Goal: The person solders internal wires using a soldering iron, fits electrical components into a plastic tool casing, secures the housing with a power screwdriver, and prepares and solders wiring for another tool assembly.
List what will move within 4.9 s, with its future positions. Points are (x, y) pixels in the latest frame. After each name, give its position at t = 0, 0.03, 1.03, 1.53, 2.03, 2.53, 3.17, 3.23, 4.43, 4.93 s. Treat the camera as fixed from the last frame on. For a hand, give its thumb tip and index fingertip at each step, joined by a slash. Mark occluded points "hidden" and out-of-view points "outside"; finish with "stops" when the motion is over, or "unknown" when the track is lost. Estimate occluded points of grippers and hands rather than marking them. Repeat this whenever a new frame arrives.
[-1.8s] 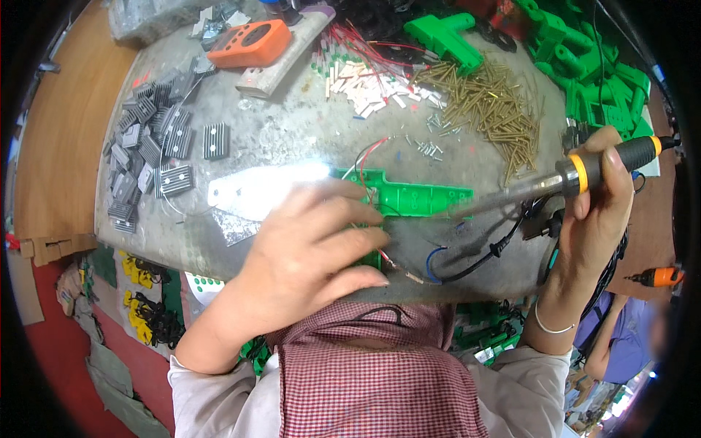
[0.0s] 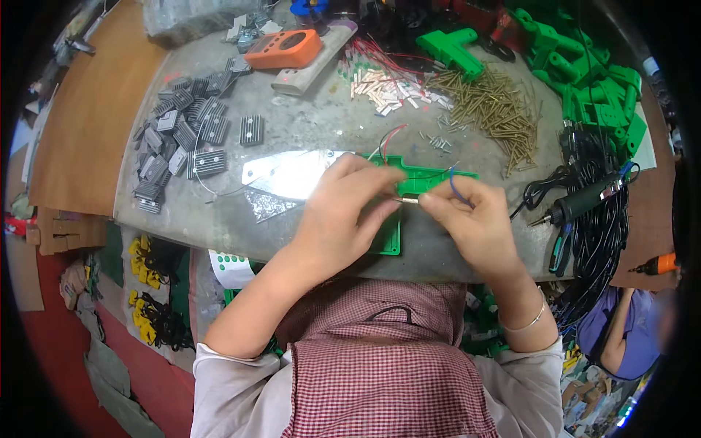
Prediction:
green tool casing with metal plate and wires: (396, 181) (401, 181) (406, 179) (410, 179) (410, 177) (404, 175) (402, 177) (401, 174) (426, 172) (426, 172)
black power cord: (466, 199) (465, 199) (500, 235) (500, 235) (500, 235) (500, 235) (500, 235) (500, 235) (463, 215) (462, 217)
long white insulating sleeve: (409, 200) (407, 200) (409, 227) (409, 227) (409, 227) (409, 227) (409, 227) (409, 227) hidden hidden
small white insulating sleeve: hidden hidden hidden (430, 134) (418, 142) (420, 149) (400, 156) (380, 149) stops
small white insulating sleeve: hidden hidden hidden hidden hidden hidden hidden (386, 104) (481, 188) (457, 194)
left hand: (394, 207)/(396, 193) (395, 207)/(396, 192) (398, 154)/(396, 145) (397, 156)/(395, 149) (397, 162)/(393, 159) (392, 176)/(392, 146) (390, 165)/(394, 153) (392, 163)/(392, 144) (421, 199)/(428, 187) (426, 203)/(432, 188)
right hand: (424, 201)/(430, 207) (422, 201)/(426, 207) (406, 104)/(411, 99) (430, 140)/(429, 130) (422, 147)/(420, 140) (417, 159)/(415, 149) (392, 113)/(397, 105) (399, 106)/(405, 100) (478, 194)/(480, 177) (469, 196)/(471, 182)

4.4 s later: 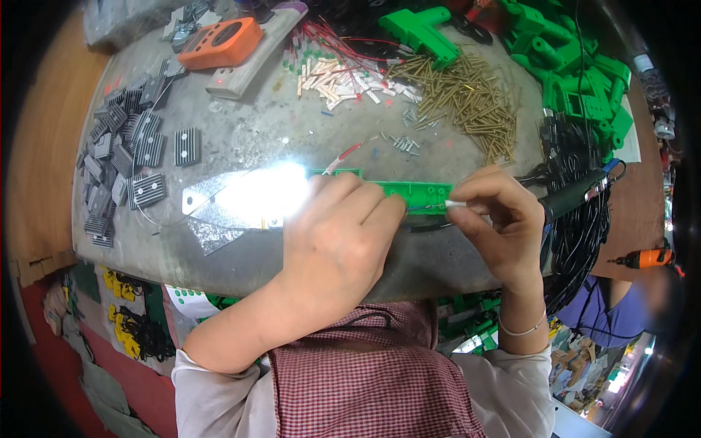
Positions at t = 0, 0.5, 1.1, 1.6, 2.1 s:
green tool casing with metal plate and wires: (392, 192) (392, 192) (372, 196) (366, 202) (218, 204)
black power cord: (434, 227) (433, 229) (455, 241) (476, 213) (493, 189)
long white insulating sleeve: hidden hidden (352, 243) (327, 228) (241, 174)
small white insulating sleeve: (456, 204) (427, 211) (406, 230) hidden hidden
left hand: (385, 219)/(392, 208) (391, 224)/(398, 209) (345, 242)/(343, 222) (362, 240)/(365, 204) outside
right hand: (452, 210)/(455, 193) (442, 214)/(444, 200) (466, 249)/(474, 224) (465, 218)/(467, 184) (507, 203)/(505, 171)

